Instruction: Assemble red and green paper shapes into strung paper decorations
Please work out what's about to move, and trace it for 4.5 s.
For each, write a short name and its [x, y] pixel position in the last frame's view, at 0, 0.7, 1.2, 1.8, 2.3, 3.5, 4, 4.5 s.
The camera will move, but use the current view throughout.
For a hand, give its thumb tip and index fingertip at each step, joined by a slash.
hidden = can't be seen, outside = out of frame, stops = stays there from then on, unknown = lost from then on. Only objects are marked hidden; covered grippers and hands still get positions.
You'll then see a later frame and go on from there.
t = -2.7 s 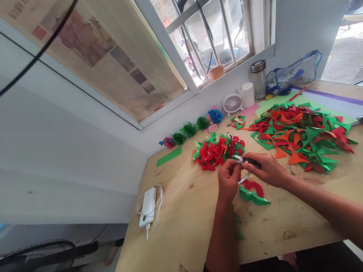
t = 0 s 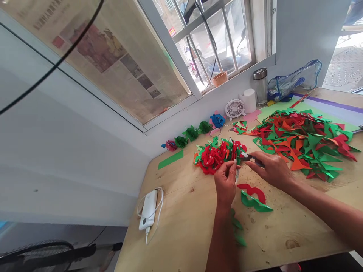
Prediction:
thin white tape roll: [237, 172] [236, 178] [236, 178] [236, 178] [236, 177] [242, 165] [262, 165] [264, 173]
small blue-handled snips: [254, 160] [253, 165] [252, 165] [251, 166] [252, 165] [260, 149] [269, 141] [265, 145]
left hand: [236, 165]/[238, 166] [234, 165]/[233, 160] [234, 166]/[222, 152] [236, 167]/[223, 152] [236, 167]/[223, 153] [249, 171]/[239, 151] [276, 172]/[265, 146] [257, 164]/[252, 154]
right hand: [247, 163]/[249, 160] [244, 168]/[247, 168] [244, 168]/[246, 169] [244, 169]/[247, 171] [244, 167]/[249, 171] [254, 151]/[259, 149] [265, 141]/[270, 143] [260, 147]/[266, 146]

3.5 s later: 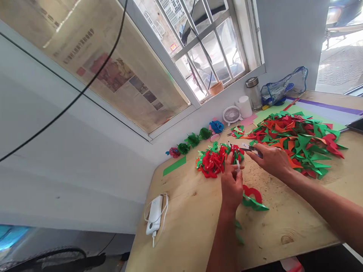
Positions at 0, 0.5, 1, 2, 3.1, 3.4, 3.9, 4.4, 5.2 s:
thin white tape roll: [238, 166] [258, 166] [260, 174] stops
small blue-handled snips: [253, 151] [261, 143] [258, 146] [245, 164] [244, 164] [246, 162] [252, 162] [258, 168] hidden
left hand: [242, 171]/[232, 154] [268, 171]/[256, 147] [250, 165]/[245, 155] [238, 166]/[239, 164] [235, 165]/[235, 166] [234, 164]/[234, 166] [232, 164]/[232, 167] [236, 165]/[236, 167] [240, 167]/[240, 167]
right hand: [247, 153]/[253, 151] [257, 143]/[263, 144] [252, 149]/[259, 148] [241, 167]/[246, 163] [241, 168]/[247, 165] [244, 165]/[251, 163] [250, 166]/[254, 161] [258, 171]/[262, 167] [244, 167]/[247, 170]

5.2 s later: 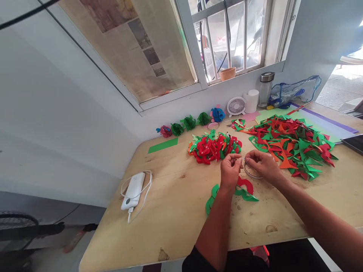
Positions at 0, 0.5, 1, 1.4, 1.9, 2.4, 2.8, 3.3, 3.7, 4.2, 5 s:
green wavy paper shape: [246, 195] [246, 195] [246, 195] [246, 195] [246, 195] [246, 195] [246, 195] [247, 190] [231, 166] [234, 168] [234, 169]
left hand: [243, 158]/[241, 159] [243, 161]/[244, 161] [242, 161]/[243, 162] [242, 161]/[241, 163] [233, 170]/[234, 163] [236, 183]/[240, 168] [234, 184]/[238, 168] [239, 193]/[244, 177] [226, 176]/[222, 162] [232, 169]/[222, 155] [231, 165]/[226, 156]
right hand: [245, 159]/[247, 162] [245, 159]/[246, 163] [245, 160]/[247, 164] [246, 160]/[248, 163] [251, 155]/[252, 158] [248, 159]/[249, 162] [246, 162]/[246, 164] [248, 160]/[248, 162] [247, 163]/[242, 163] [237, 161]/[235, 167] [234, 163]/[235, 164]

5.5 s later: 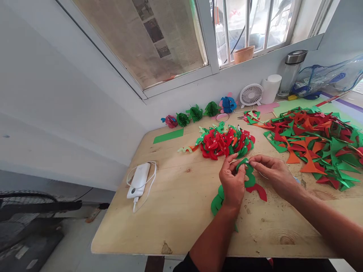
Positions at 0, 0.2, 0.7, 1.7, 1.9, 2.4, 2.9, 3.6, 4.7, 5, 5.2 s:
green wavy paper shape: [247, 170] [247, 170] [246, 170] [239, 167] [240, 166] [240, 167] [245, 168] [251, 171] [253, 175] stops
left hand: [245, 165]/[238, 154] [246, 165]/[238, 155] [246, 165]/[237, 156] [241, 165]/[231, 156] [240, 165]/[231, 156] [241, 165]/[231, 156] [248, 167]/[238, 157] [251, 167]/[241, 156] [257, 171]/[254, 161] stops
right hand: [250, 163]/[249, 164] [251, 162]/[249, 164] [250, 163]/[248, 164] [249, 166]/[244, 166] [249, 167]/[244, 166] [251, 165]/[246, 166] [251, 165]/[251, 167] [253, 160]/[253, 165] stops

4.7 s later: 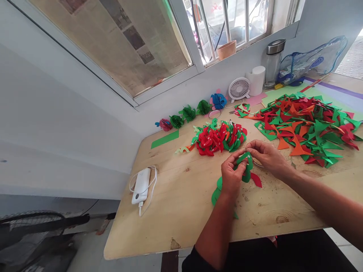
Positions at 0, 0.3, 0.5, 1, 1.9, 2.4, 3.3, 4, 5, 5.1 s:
green wavy paper shape: [246, 165] [246, 165] [248, 165] [237, 160] [238, 155] [245, 160] [230, 149] [230, 151] [233, 152] [233, 153]
left hand: [248, 160]/[245, 151] [249, 160]/[245, 151] [250, 161]/[245, 150] [237, 158]/[224, 145] [242, 158]/[232, 148] [249, 161]/[247, 158] [238, 155]/[236, 155] [239, 155]/[238, 152] [241, 157]/[240, 155] [241, 157]/[240, 156]
right hand: [245, 149]/[247, 153] [245, 150]/[246, 153] [244, 149]/[246, 153] [246, 146]/[246, 148] [247, 149]/[242, 142] [250, 146]/[245, 139] [241, 157]/[238, 158] [241, 154]/[239, 157] [243, 152]/[240, 154] [243, 152]/[240, 154]

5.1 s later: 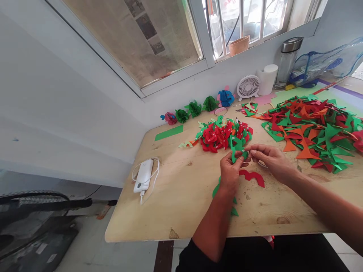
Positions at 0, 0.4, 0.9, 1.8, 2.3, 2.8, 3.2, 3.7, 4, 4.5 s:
green wavy paper shape: [238, 150] [235, 150] [235, 151] [245, 148] [243, 156] [253, 163] [255, 158] [254, 149] [253, 144] [263, 127]
left hand: [246, 155]/[245, 155] [243, 153]/[243, 156] [242, 153]/[243, 157] [234, 151]/[238, 144] [245, 153]/[243, 157] [259, 161]/[255, 168] [260, 161]/[256, 169] [254, 156]/[252, 166] [249, 154]/[248, 161] [240, 152]/[240, 155]
right hand: [249, 151]/[245, 152] [247, 154]/[241, 153] [249, 156]/[242, 151] [250, 151]/[251, 154] [248, 152]/[249, 159] [251, 150]/[255, 158] [255, 145]/[256, 152] [252, 149]/[261, 157] [252, 149]/[260, 157] [260, 131]/[269, 137]

